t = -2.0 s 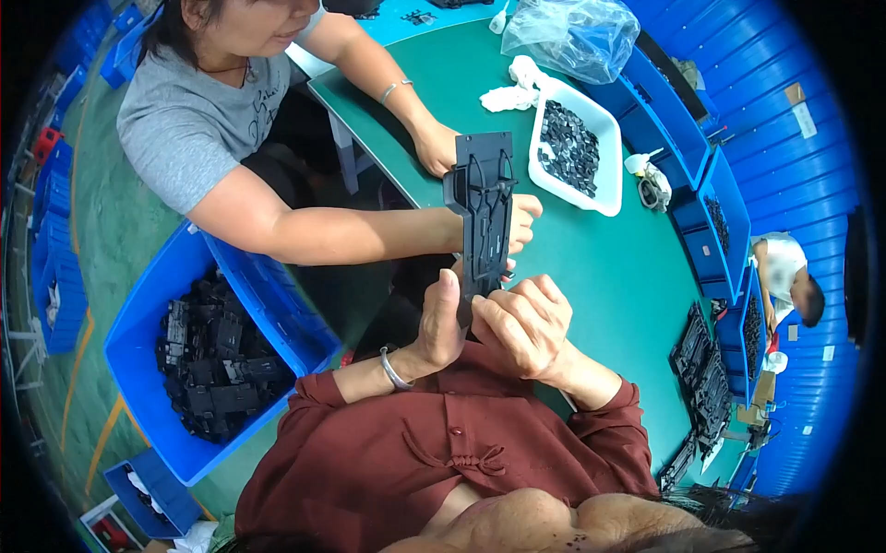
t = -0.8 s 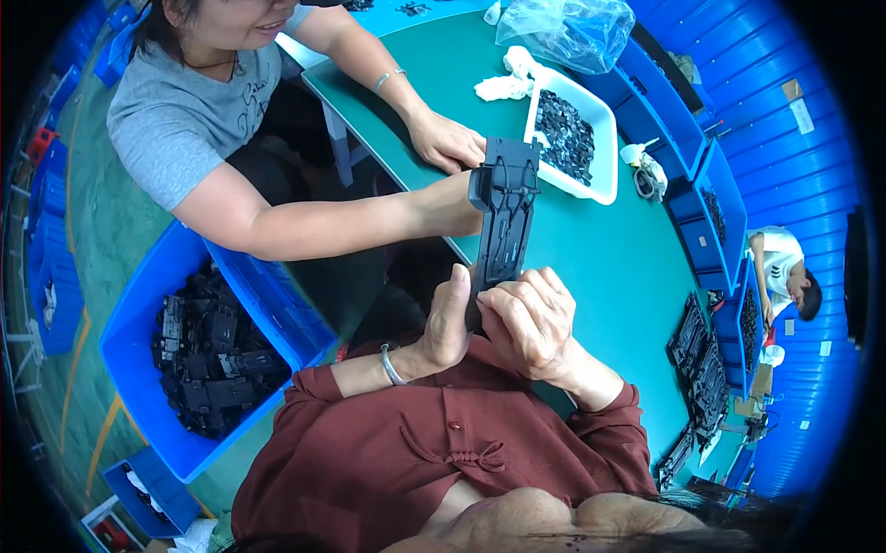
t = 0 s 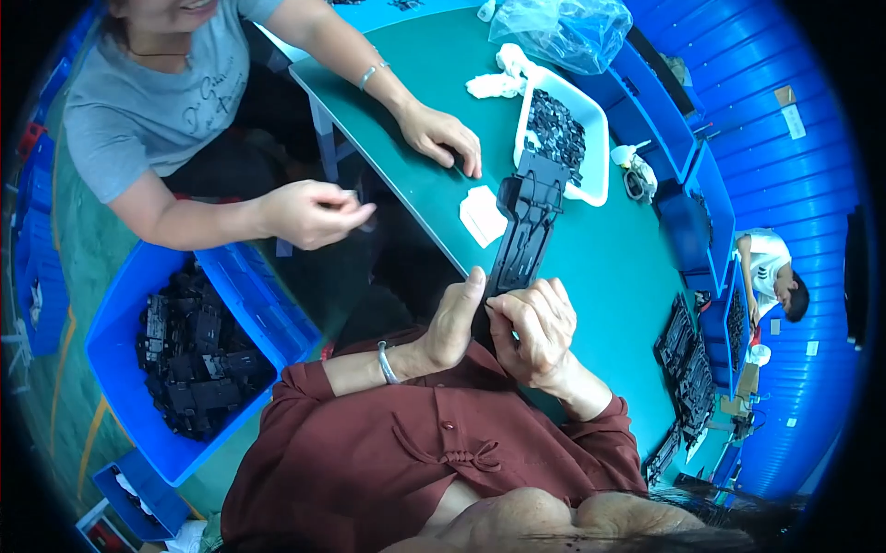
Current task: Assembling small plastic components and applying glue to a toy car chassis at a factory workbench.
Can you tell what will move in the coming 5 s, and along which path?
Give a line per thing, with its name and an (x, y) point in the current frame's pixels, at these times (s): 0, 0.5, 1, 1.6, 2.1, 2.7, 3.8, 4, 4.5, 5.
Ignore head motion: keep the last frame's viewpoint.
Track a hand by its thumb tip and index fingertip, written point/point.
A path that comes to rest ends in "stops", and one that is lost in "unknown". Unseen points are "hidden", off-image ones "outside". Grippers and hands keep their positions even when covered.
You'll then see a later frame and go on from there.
left hand: (471, 302)/(494, 289) (466, 276)/(522, 290) (474, 275)/(520, 294) (472, 283)/(516, 282) (462, 271)/(515, 284) (476, 270)/(526, 285) (490, 260)/(530, 286) (490, 267)/(530, 290) (489, 267)/(529, 285) (468, 256)/(525, 271)
right hand: (500, 307)/(497, 303) (495, 305)/(497, 296) (501, 302)/(502, 302) (500, 305)/(500, 300) (496, 305)/(498, 299) (503, 307)/(504, 301) (505, 298)/(510, 289) (503, 304)/(510, 297) (506, 304)/(511, 297) (499, 303)/(507, 289)

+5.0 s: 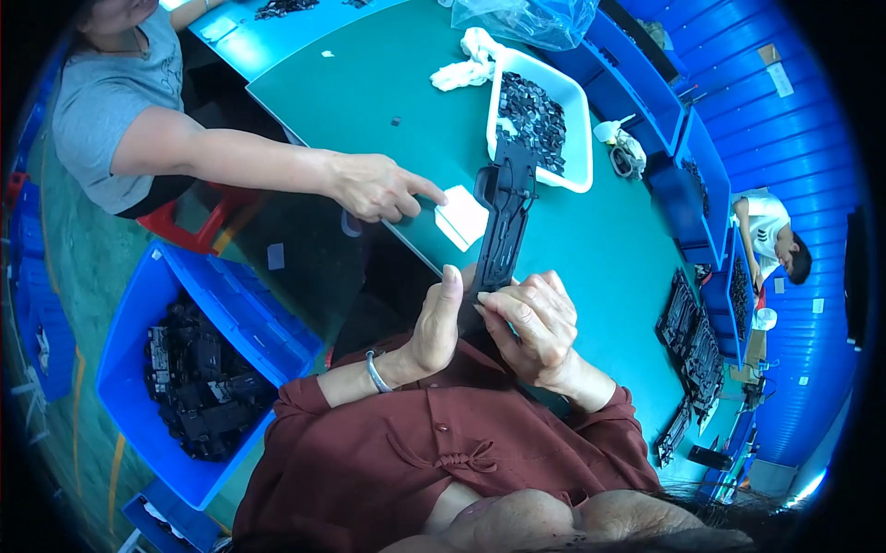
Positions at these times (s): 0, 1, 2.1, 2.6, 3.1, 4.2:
black toy car chassis: (504, 224) (505, 224) (511, 229) (508, 231) (498, 224) (413, 225)
left hand: (444, 266)/(509, 271) (445, 273)/(509, 280) (462, 277)/(511, 287) (461, 278)/(508, 285) (447, 271)/(505, 277) (410, 315)/(433, 228)

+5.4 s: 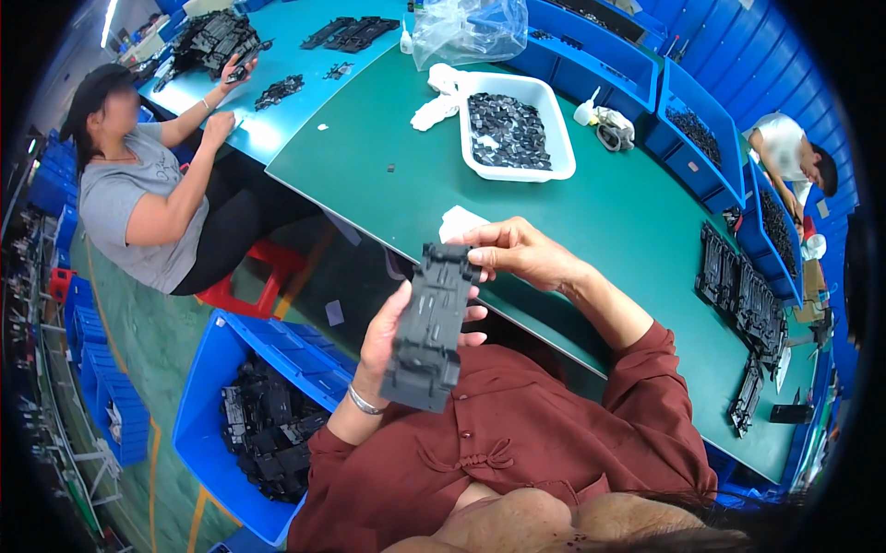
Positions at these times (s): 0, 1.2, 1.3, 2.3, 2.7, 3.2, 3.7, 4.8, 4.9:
black toy car chassis: (432, 325) (458, 338) (459, 338) (462, 337) (463, 339) (465, 338) (461, 334) (433, 341) (433, 341)
left hand: (404, 279)/(461, 274) (452, 317)/(472, 301) (452, 317)/(473, 301) (463, 319)/(480, 309) (467, 322)/(482, 312) (470, 324)/(482, 315) (459, 314)/(477, 303) (412, 319)/(443, 293) (413, 318)/(440, 291)
right hand: (471, 257)/(448, 248) (485, 294)/(481, 285) (485, 295)/(481, 285) (490, 300)/(488, 291) (490, 303)/(488, 294) (489, 303)/(490, 295) (486, 296)/(485, 286) (472, 282)/(467, 283) (473, 282)/(469, 282)

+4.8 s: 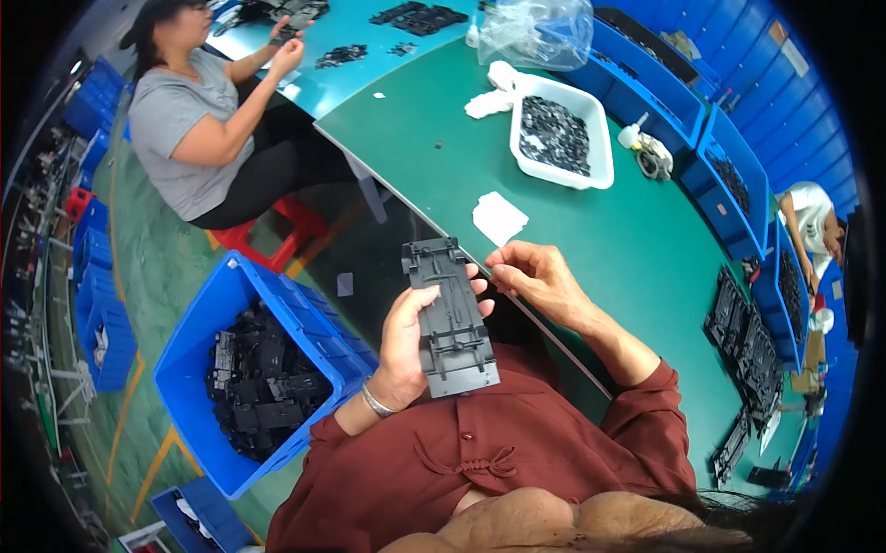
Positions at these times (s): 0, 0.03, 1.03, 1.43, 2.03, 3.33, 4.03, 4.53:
black toy car chassis: (448, 315) (448, 315) (424, 256) (460, 283) (472, 276) (655, 267) stops
left hand: (433, 287)/(468, 270) (434, 287)/(466, 267) (437, 264)/(443, 233) (437, 246)/(490, 258) (454, 225)/(520, 276) (546, 305)/(569, 298) (380, 368)/(385, 369) (401, 365)/(392, 364)
right hand: (497, 267)/(491, 268) (498, 267)/(493, 268) (508, 269)/(500, 267) (554, 252)/(532, 208) (544, 303)/(532, 237) (643, 310)/(668, 301) (642, 297)/(666, 296) (653, 308)/(673, 302)

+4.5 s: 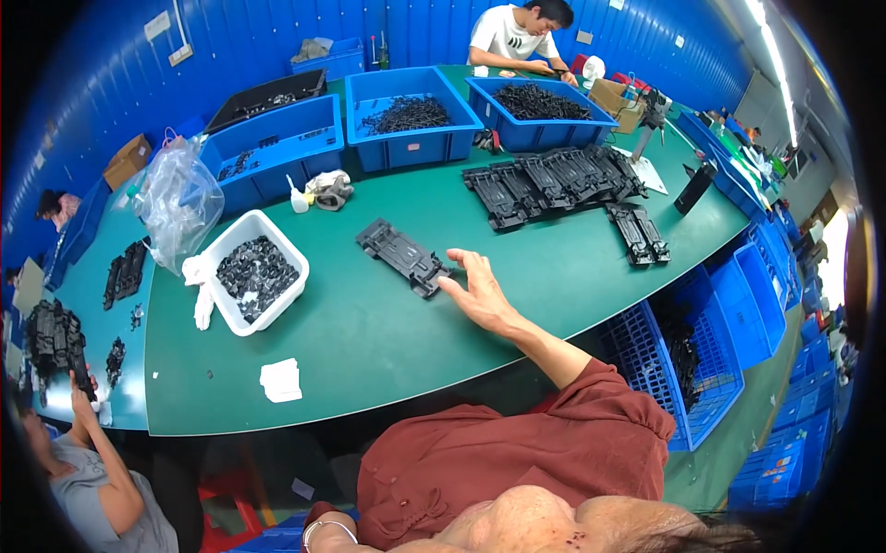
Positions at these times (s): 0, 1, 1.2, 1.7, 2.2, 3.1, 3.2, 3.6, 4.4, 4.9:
black toy car chassis: (493, 198) (493, 198) (491, 200) (485, 207) (467, 203) (258, 375) (254, 378) (255, 379) (241, 428) (238, 439)
left hand: (320, 543)/(329, 540) (340, 433)/(340, 456) (346, 423)/(344, 447) (361, 411)/(355, 441) (421, 354)/(431, 338) (271, 406)/(286, 355) (266, 410)/(283, 359) (266, 413)/(287, 366) (255, 465)/(265, 415) (257, 473)/(267, 424)
right hand: (442, 281)/(452, 254) (504, 243)/(526, 218) (504, 245)/(526, 220) (500, 252)/(522, 225) (499, 255)/(511, 229) (332, 415)/(314, 359) (330, 418)/(308, 367) (324, 412)/(295, 387) (292, 259)/(292, 260) (296, 268)/(294, 263)

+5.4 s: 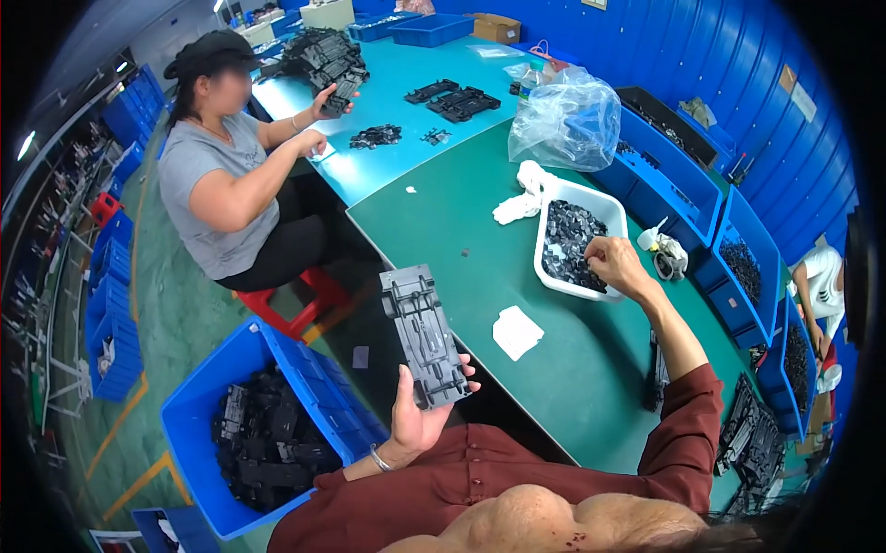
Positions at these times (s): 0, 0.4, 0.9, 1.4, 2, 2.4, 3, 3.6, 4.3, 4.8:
black toy car chassis: (424, 336) (401, 381) (410, 383) (407, 358) (405, 358) (410, 361) (462, 303) (488, 255) stops
small white glue bottle: (648, 238) (648, 238) (648, 238) (646, 235) (667, 246) (628, 337) (604, 346) (585, 346) (547, 297) (534, 295)
left hand: (398, 363)/(448, 345) (377, 408)/(425, 383) (381, 408)/(435, 387) (380, 384)/(425, 365) (384, 383)/(427, 363) (387, 387)/(434, 369) (440, 315)/(474, 318) (476, 251)/(467, 266) (531, 310)/(548, 280) (525, 304)/(530, 286)
right hand: (594, 260)/(590, 257) (596, 250)/(594, 246) (599, 244)/(596, 238) (641, 242)/(656, 230) (663, 255)/(664, 251) (632, 344)/(636, 332) (613, 347)/(604, 343) (591, 350)/(588, 341) (543, 311)/(551, 286) (540, 306)/(541, 285)

